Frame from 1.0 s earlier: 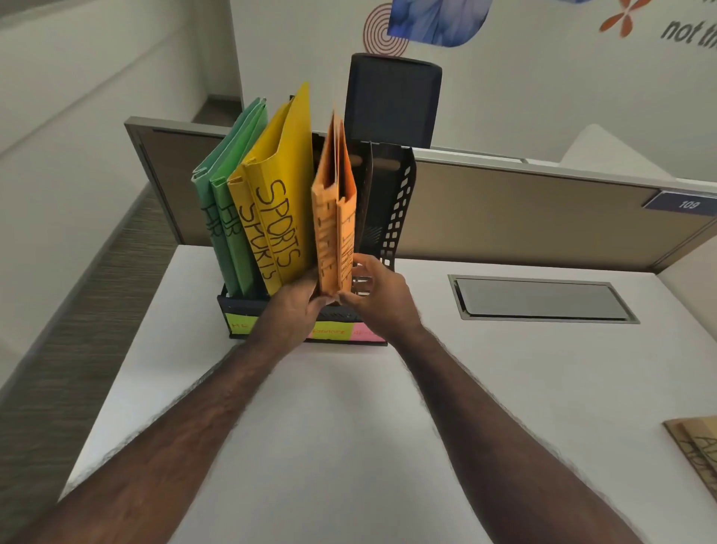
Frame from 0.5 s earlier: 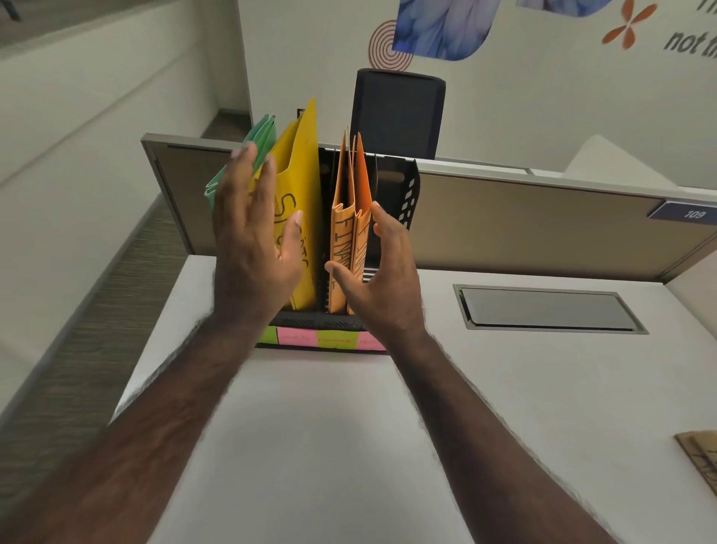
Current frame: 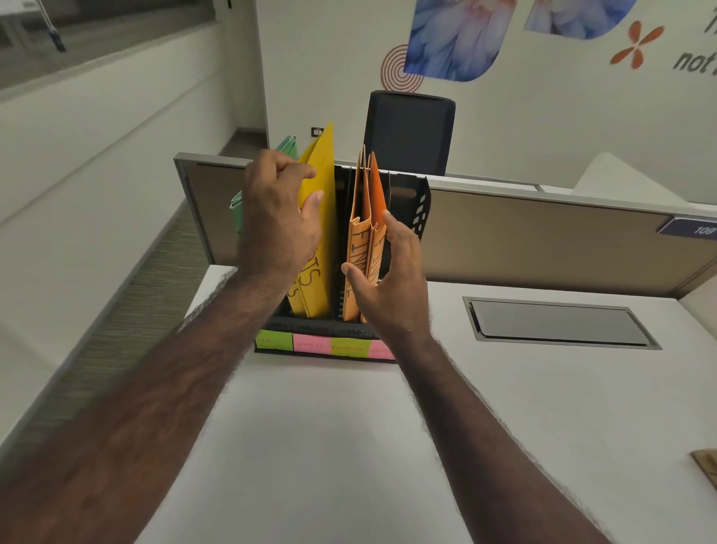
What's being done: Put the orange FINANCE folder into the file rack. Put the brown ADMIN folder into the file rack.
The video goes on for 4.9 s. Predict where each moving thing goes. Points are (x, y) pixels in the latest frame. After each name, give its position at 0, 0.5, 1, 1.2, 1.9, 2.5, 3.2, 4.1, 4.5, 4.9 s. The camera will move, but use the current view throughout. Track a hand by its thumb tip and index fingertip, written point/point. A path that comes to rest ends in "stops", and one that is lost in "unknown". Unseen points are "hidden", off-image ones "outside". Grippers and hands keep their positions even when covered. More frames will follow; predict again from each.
brown ADMIN folders: (708, 463) (708, 463) (708, 463) (708, 463) (708, 463) (708, 463) outside outside outside outside
left hand: (317, 191)/(306, 175) (302, 190)/(304, 165) (323, 245)/(315, 197) (330, 297)/(312, 251) (549, 459)/(536, 399) outside outside outside outside outside/(681, 499)
right hand: (347, 263)/(389, 216) (289, 315)/(328, 267) (298, 326)/(325, 288) (327, 353)/(355, 315) (560, 481)/(599, 439) outside outside outside outside outside

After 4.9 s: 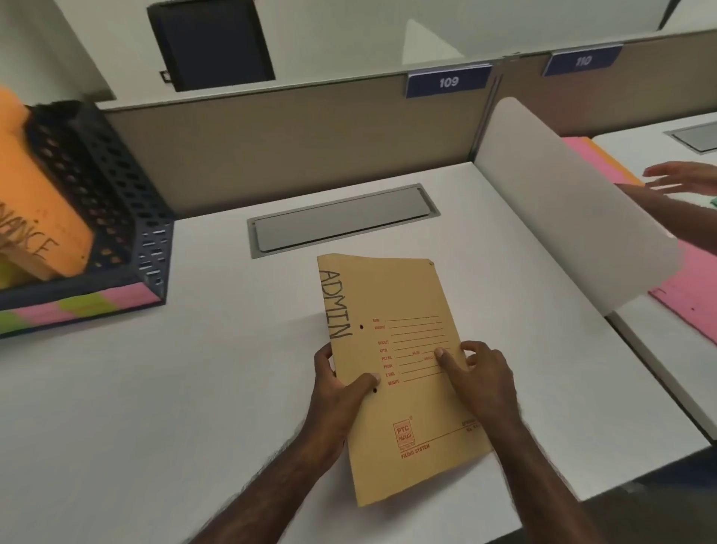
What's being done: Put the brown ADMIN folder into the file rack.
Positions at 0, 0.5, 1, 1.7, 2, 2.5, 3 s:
brown ADMIN folders: (398, 368) (201, 334) (17, 204) (52, 79) (53, 104) (54, 178) (52, 157)
left hand: (375, 376)/(346, 346) (142, 360)/(105, 327) outside (14, 202)/outside (42, 208)/outside (63, 273)/(36, 227) (32, 251)/(8, 205)
right hand: (438, 345)/(461, 342) (257, 316)/(282, 301) outside/(38, 207) outside outside (28, 226)/outside (0, 234)/(17, 165)

